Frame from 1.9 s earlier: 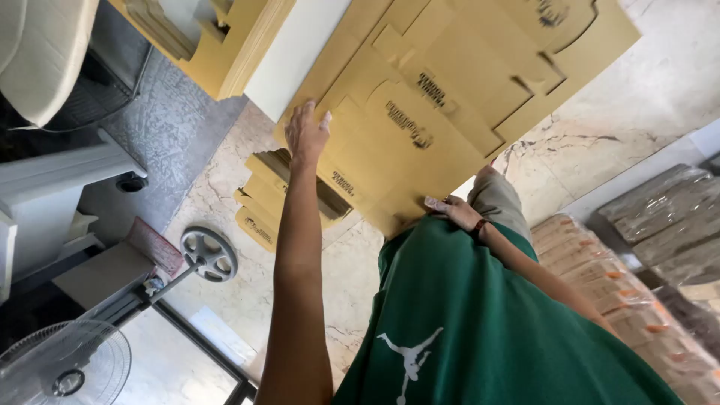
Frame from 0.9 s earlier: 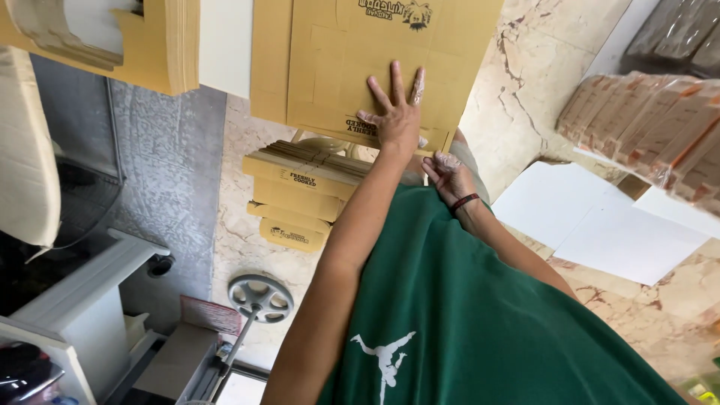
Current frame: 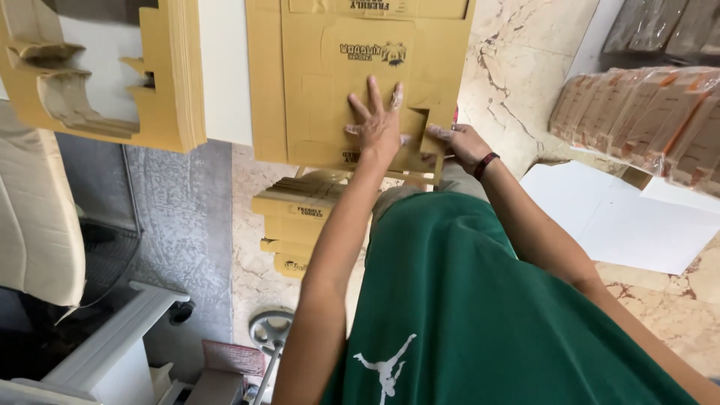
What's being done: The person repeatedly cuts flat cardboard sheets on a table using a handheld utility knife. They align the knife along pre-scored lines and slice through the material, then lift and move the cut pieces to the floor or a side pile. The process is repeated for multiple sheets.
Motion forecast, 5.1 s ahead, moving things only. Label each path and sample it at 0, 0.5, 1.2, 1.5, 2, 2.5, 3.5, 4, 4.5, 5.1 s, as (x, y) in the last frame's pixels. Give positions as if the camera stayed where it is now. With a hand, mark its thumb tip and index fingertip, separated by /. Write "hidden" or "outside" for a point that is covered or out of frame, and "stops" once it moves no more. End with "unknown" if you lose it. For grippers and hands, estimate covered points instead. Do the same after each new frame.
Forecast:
die-cut cardboard sheet with outer frame: (377, 62) (371, 50) (377, 37) (377, 35) (382, 30) (375, 14) (408, 11) outside outside (358, 75)
left hand: (393, 137)/(400, 83) (415, 102)/(386, 39) (412, 103)/(391, 38) (397, 97)/(392, 37) (396, 104)/(395, 38) (403, 113)/(401, 52) (323, 1)/outside (376, 11)/(375, 0) (384, 123)/(386, 105) (413, 134)/(419, 129)
right hand: (427, 127)/(425, 133) (428, 109)/(433, 118) (432, 103)/(432, 102) (432, 100)/(427, 105) (433, 101)/(428, 109) (432, 28)/(432, 49) (472, 30)/(472, 24) outside outside outside

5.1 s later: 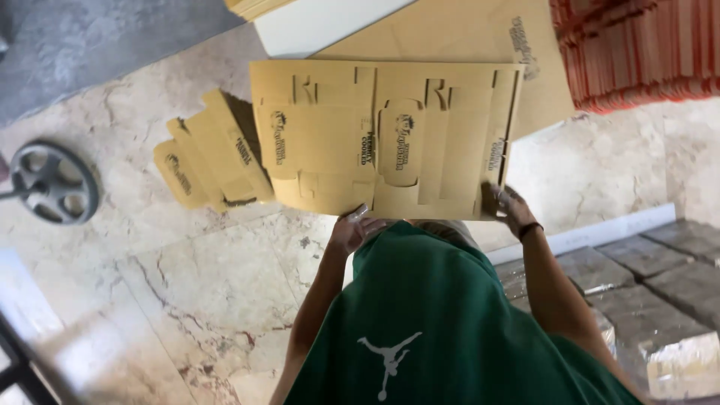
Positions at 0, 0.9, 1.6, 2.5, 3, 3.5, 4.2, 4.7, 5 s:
die-cut cardboard sheet with outer frame: (382, 137) (402, 137) (427, 109) (420, 108) (425, 108) (430, 116) (428, 120) (442, 121) (437, 113)
left hand: (366, 205)/(371, 206) (284, 200)/(284, 187) (341, 205)/(315, 196) (517, 120)/(514, 65) (484, 122)/(533, 95) (484, 129)/(527, 107) (465, 113)/(512, 120) (471, 110)/(520, 117) (481, 121)/(513, 113)
right hand: (493, 187)/(502, 180) (529, 183)/(536, 195) (566, 120)/(563, 121) (561, 135)/(581, 151) (519, 153)/(500, 160) (493, 158)/(508, 177) (494, 145)/(507, 164) (505, 157)/(503, 158) (556, 156)/(545, 161)

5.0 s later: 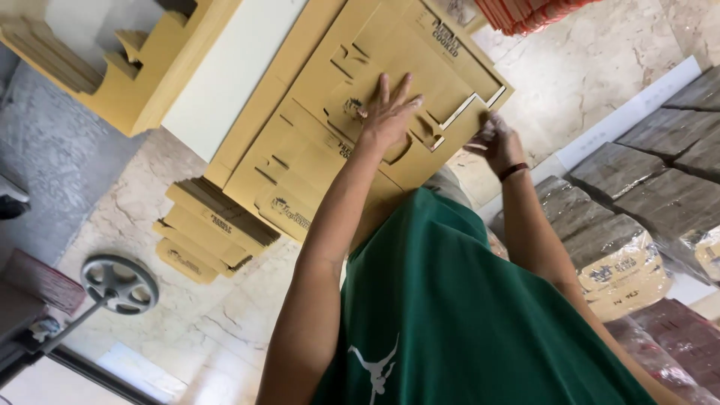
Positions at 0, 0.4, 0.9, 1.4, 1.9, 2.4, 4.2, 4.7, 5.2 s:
die-cut cardboard sheet with outer frame: (354, 129) (358, 136) (351, 141) (340, 157) (325, 170) (325, 170) (357, 141) (367, 129) (359, 127)
printed cardboard box blank: hidden (389, 76) (400, 79) (416, 66) (583, 57) (245, 246) (208, 232) stops
left hand: (394, 123)/(423, 99) (481, 137)/(486, 115) (480, 160)/(471, 150) (468, 169)/(455, 162) (505, 137)/(467, 81) (254, 283)/(249, 273) (335, 246)/(332, 239) (317, 242)/(299, 245) (372, 167)/(327, 147)
right hand: (487, 117)/(481, 123) (542, 76)/(521, 84) (471, 68)/(473, 76) (482, 65)/(488, 63) (593, 146)/(676, 134) (308, 269)/(310, 264) (420, 174)/(422, 184) (407, 178)/(413, 172) (394, 178)/(400, 176)

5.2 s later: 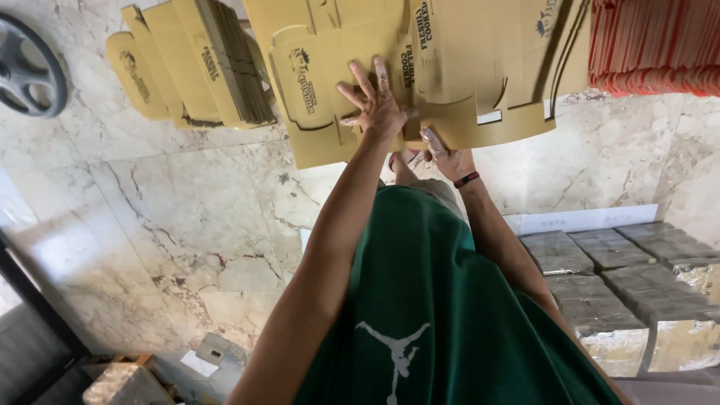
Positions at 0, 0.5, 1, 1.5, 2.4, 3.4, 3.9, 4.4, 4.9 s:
die-cut cardboard sheet with outer frame: (422, 62) (423, 68) (419, 68) (422, 80) (404, 88) (408, 90) (426, 55) (436, 35) (424, 50)
left hand: (401, 114)/(376, 61) (411, 125)/(391, 60) (398, 118)/(401, 62) (366, 117)/(418, 100) (352, 133)/(397, 110) (355, 130)/(389, 116) (316, 135)/(281, 134) (312, 128)/(279, 139) (301, 143)/(294, 140)
right hand: (425, 133)/(429, 136) (417, 136)/(406, 148) (409, 139)/(405, 153) (398, 144)/(391, 147) (373, 148)/(371, 155) (364, 158)/(374, 150) (376, 188)/(376, 192) (579, 29)/(584, 38) (580, 39)/(586, 43)

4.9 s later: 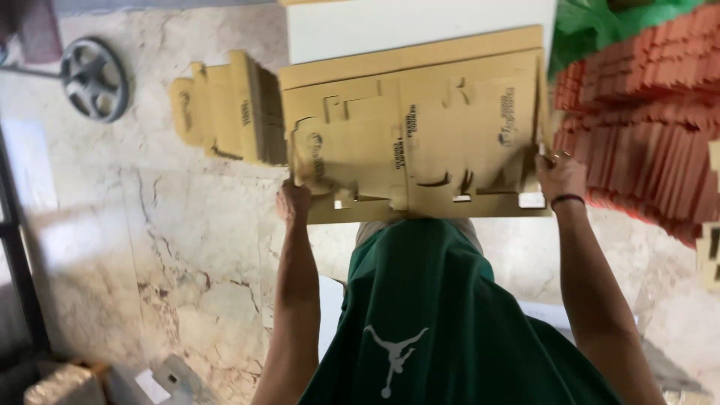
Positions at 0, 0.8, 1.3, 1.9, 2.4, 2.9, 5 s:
die-cut cardboard sheet with outer frame: (414, 137) (441, 129) (456, 6) outside outside outside outside
left hand: (302, 189)/(297, 185) (250, 99)/(230, 79) outside outside outside outside outside
right hand: (539, 154)/(546, 157) (667, 23)/(657, 25) outside outside outside outside outside

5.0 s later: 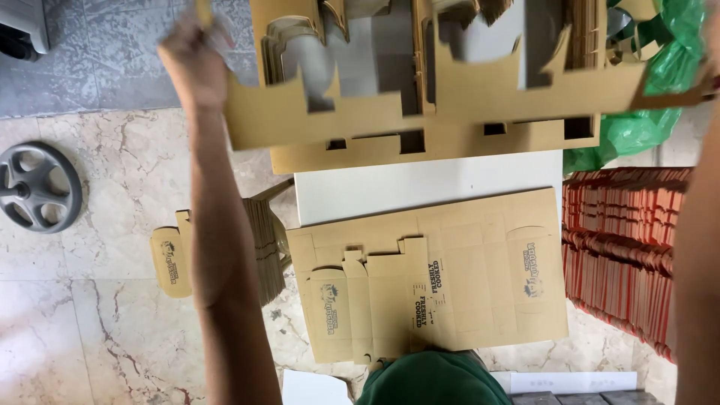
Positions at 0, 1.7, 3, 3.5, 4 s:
die-cut cardboard sheet with outer frame: (439, 73) (421, 82) (428, 110) (428, 111) (453, 195)
left hand: (218, 21)/(225, 34) (271, 119)/(273, 104) (263, 130)/(272, 111) (288, 104)/(256, 98) (309, 249)/(264, 236)
right hand: (655, 14)/(656, 13) (578, 86)/(611, 85) unknown

